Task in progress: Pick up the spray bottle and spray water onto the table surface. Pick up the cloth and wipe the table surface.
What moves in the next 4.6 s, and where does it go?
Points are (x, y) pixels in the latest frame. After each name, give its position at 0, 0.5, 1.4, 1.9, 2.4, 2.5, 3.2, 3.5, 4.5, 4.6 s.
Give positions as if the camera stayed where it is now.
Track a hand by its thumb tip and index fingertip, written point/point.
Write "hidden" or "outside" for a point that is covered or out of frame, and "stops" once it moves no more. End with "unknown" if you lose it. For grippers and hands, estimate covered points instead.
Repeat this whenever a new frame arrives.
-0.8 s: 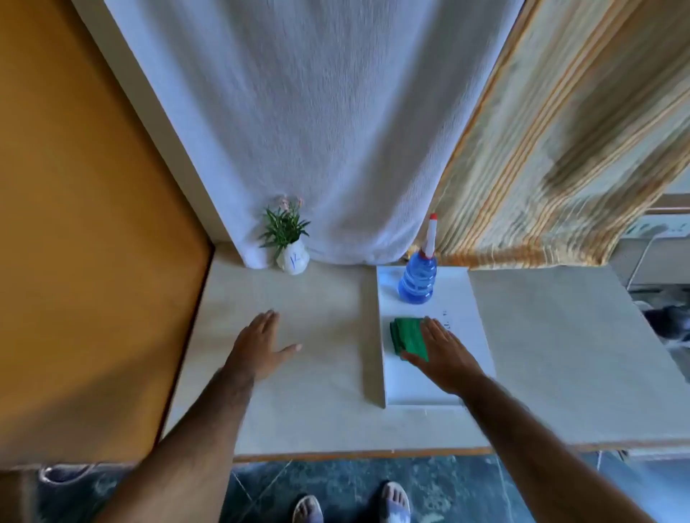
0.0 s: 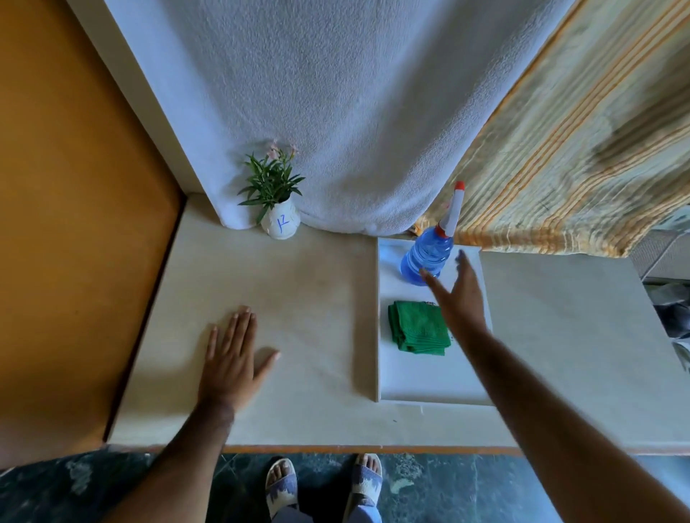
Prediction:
blue spray bottle: (431, 248) (431, 246) (316, 296) (314, 296) (314, 298) (315, 300) (423, 231) (422, 245) (428, 245) (428, 245)
right hand: (420, 273)/(459, 254) (418, 225)/(439, 204) (275, 260)/(291, 264) (279, 255)/(291, 264) (283, 258)/(291, 266) (284, 259)/(293, 264) (418, 194)/(435, 193) (418, 209)/(436, 201) (405, 356)/(416, 320) (414, 351)/(416, 315)

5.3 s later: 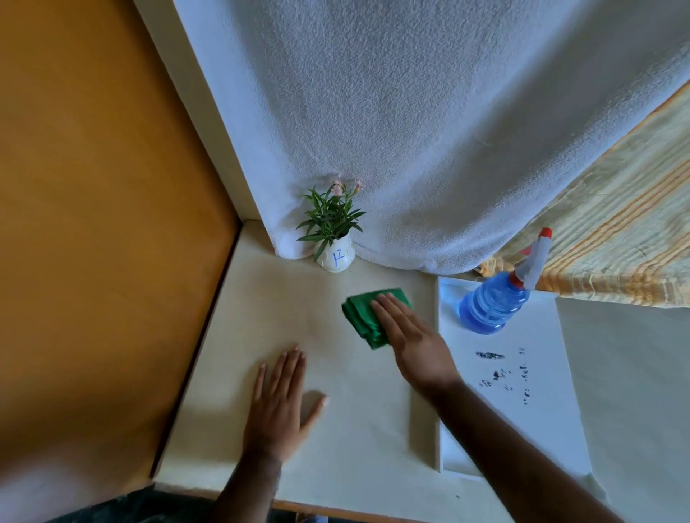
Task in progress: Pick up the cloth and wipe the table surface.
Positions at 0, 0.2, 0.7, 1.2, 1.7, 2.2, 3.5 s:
folded green cloth: (376, 316) (329, 271) (328, 276) (328, 267) (328, 259) (325, 261) (480, 380)
right hand: (398, 334)/(381, 304) (347, 283)/(334, 264) (349, 291)/(330, 271) (350, 279)/(329, 262) (351, 272)/(332, 253) (348, 273)/(329, 256) (496, 411)/(482, 368)

